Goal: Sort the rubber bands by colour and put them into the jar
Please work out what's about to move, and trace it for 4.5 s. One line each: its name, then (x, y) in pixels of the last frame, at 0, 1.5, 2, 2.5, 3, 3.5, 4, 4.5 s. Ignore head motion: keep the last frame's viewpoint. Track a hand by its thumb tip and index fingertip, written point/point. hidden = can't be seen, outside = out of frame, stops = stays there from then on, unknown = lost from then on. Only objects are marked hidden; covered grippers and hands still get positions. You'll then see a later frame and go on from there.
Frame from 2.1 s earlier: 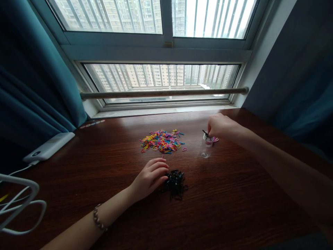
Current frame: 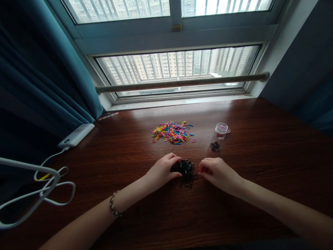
bunch of black rubber bands: (183, 167) (195, 153) (194, 152) (195, 152) (197, 150) (195, 142) (222, 122) (223, 125)
left hand: (181, 175)/(184, 161) (196, 153)/(195, 153) (194, 153)/(194, 151) (195, 152)/(196, 149) (198, 153)/(197, 150) (193, 143)/(193, 141) (220, 123)/(221, 121) (220, 126)/(224, 132)
right hand: (203, 172)/(201, 175) (196, 160)/(190, 147) (199, 152)/(194, 153) (202, 154)/(193, 154) (200, 153)/(202, 151) (219, 148)/(225, 140) (216, 141)/(219, 131) (216, 142)/(218, 133)

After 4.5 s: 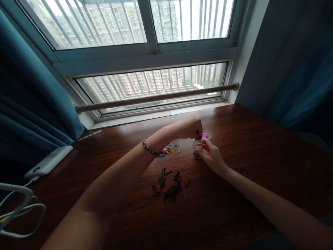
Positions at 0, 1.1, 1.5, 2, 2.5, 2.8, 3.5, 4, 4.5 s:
bunch of black rubber bands: (198, 135) (199, 137) (198, 137) (198, 138) (198, 141) (196, 155) stops
left hand: (196, 136)/(200, 141) (197, 137)/(200, 145) (197, 136)/(199, 138) (198, 136)/(198, 139) (198, 134)/(201, 134) (198, 133)/(200, 136) (152, 198)/(159, 177) (161, 187)/(160, 186) (163, 181)/(169, 175)
right hand: (196, 150)/(197, 142) (197, 151)/(198, 142) (196, 151)/(197, 143) (196, 151)/(197, 142) (196, 151)/(198, 142) (196, 151)/(198, 142) (202, 152)/(208, 137) (177, 198)/(173, 189) (177, 178)/(172, 179)

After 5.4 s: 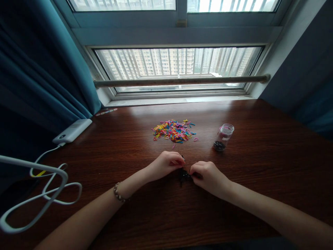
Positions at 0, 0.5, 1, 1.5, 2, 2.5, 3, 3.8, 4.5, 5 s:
bunch of black rubber bands: (189, 176) (227, 122) (224, 127) (225, 132) (218, 143) hidden hidden hidden hidden hidden
bunch of black rubber bands: hidden (183, 175) (183, 175) (183, 175) (183, 175) (183, 175) (183, 175) (184, 178) (182, 167) (182, 167)
left hand: (184, 166)/(185, 167) (183, 165)/(185, 166) (183, 164)/(186, 166) (183, 164)/(186, 166) (184, 164)/(186, 166) (179, 157)/(181, 154) (182, 163)/(185, 164) (181, 180)/(182, 181) (180, 169)/(181, 168) (180, 168)/(181, 168)
right hand: (195, 176)/(190, 178) (230, 123)/(227, 122) (227, 126)/(224, 128) (228, 125)/(225, 128) (228, 123)/(223, 124) (189, 179)/(189, 177) (193, 175)/(190, 178) (195, 173)/(192, 176) (183, 189)/(183, 187) (194, 177)/(191, 178)

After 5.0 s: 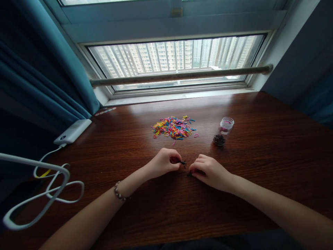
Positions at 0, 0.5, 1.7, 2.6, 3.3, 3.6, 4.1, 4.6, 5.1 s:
small clear jar: (223, 132) (223, 132) (223, 134) (225, 129) (227, 127) stops
bunch of black rubber bands: (183, 163) (195, 131) (224, 124) (222, 136) hidden hidden hidden hidden hidden
left hand: (180, 165)/(182, 164) (194, 135)/(195, 133) (224, 122)/(225, 123) (222, 115)/(227, 119) (188, 160)/(190, 163) (190, 176)/(187, 165) (175, 193)/(163, 189) (180, 197)/(179, 205) (168, 145)/(165, 150)
right hand: (194, 173)/(192, 174) (199, 164)/(199, 167) (226, 132)/(225, 119) (226, 130)/(225, 123) (232, 127)/(238, 112) (196, 162)/(192, 151) (175, 182)/(165, 167) (178, 183)/(169, 176) (187, 136)/(185, 136)

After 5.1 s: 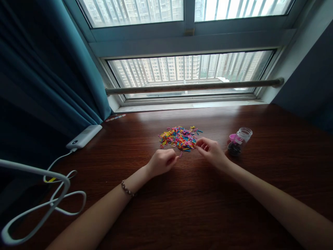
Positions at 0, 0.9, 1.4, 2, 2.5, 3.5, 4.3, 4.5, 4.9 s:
blue rubber band: hidden (186, 150) (194, 149) (183, 178) stops
blue rubber band: hidden hidden hidden hidden hidden (164, 142) (190, 187) (185, 191) (185, 191)
left hand: (177, 157)/(173, 162) (179, 158)/(177, 162) (166, 144)/(165, 146) (161, 141)/(161, 142) (160, 139)/(160, 141) (164, 142)/(163, 143) (187, 180)/(192, 181) (182, 168)/(187, 167) (164, 142)/(166, 140)
right hand: (197, 148)/(195, 149) (194, 157)/(185, 154) (196, 151)/(195, 151) (193, 157)/(190, 158) (197, 147)/(196, 150) (200, 142)/(198, 144) (204, 144)/(200, 143) stops

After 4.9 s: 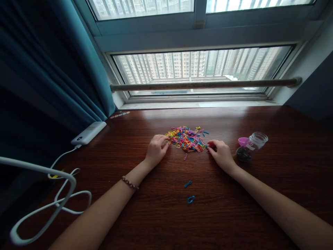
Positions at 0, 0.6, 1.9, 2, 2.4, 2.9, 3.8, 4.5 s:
blue rubber band: (207, 147) (196, 156) (194, 200) stops
blue rubber band: hidden hidden (181, 160) (184, 166) (196, 195) stops
blue rubber band: hidden hidden hidden hidden hidden hidden (201, 146) (194, 165)
left hand: (169, 143)/(170, 141) (168, 142)/(167, 142) (180, 160)/(181, 160) (188, 178)/(190, 178) (185, 167)/(187, 167) (171, 145)/(174, 143) (169, 144)/(171, 139) (164, 143)/(165, 137)
right hand: (210, 147)/(207, 145) (200, 159)/(198, 156) (203, 153)/(198, 153) (202, 155)/(196, 154) (200, 156)/(194, 150) (199, 157)/(192, 148) (205, 149)/(201, 145) (198, 165)/(194, 166)

